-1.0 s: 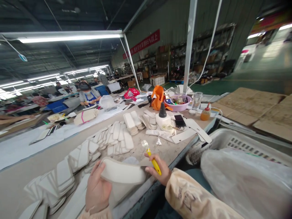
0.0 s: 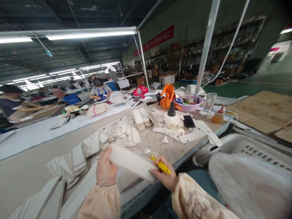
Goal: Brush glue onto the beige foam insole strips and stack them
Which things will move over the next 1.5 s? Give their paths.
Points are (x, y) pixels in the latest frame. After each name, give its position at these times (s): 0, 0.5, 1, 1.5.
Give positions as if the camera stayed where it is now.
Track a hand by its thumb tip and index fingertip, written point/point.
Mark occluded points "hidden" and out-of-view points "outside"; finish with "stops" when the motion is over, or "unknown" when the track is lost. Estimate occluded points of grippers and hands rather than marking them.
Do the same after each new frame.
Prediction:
left hand: (112, 148)/(110, 147) (110, 149)/(109, 147) (118, 154)/(117, 152) (116, 156)/(115, 153)

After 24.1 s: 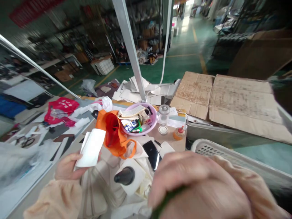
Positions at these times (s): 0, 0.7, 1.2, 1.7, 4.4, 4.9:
partly eaten green cucumber: (167, 201) outside hidden hidden outside outside
white paper tissue: (91, 149) outside hidden outside outside outside
right hand: (202, 198)/(184, 197) outside unknown

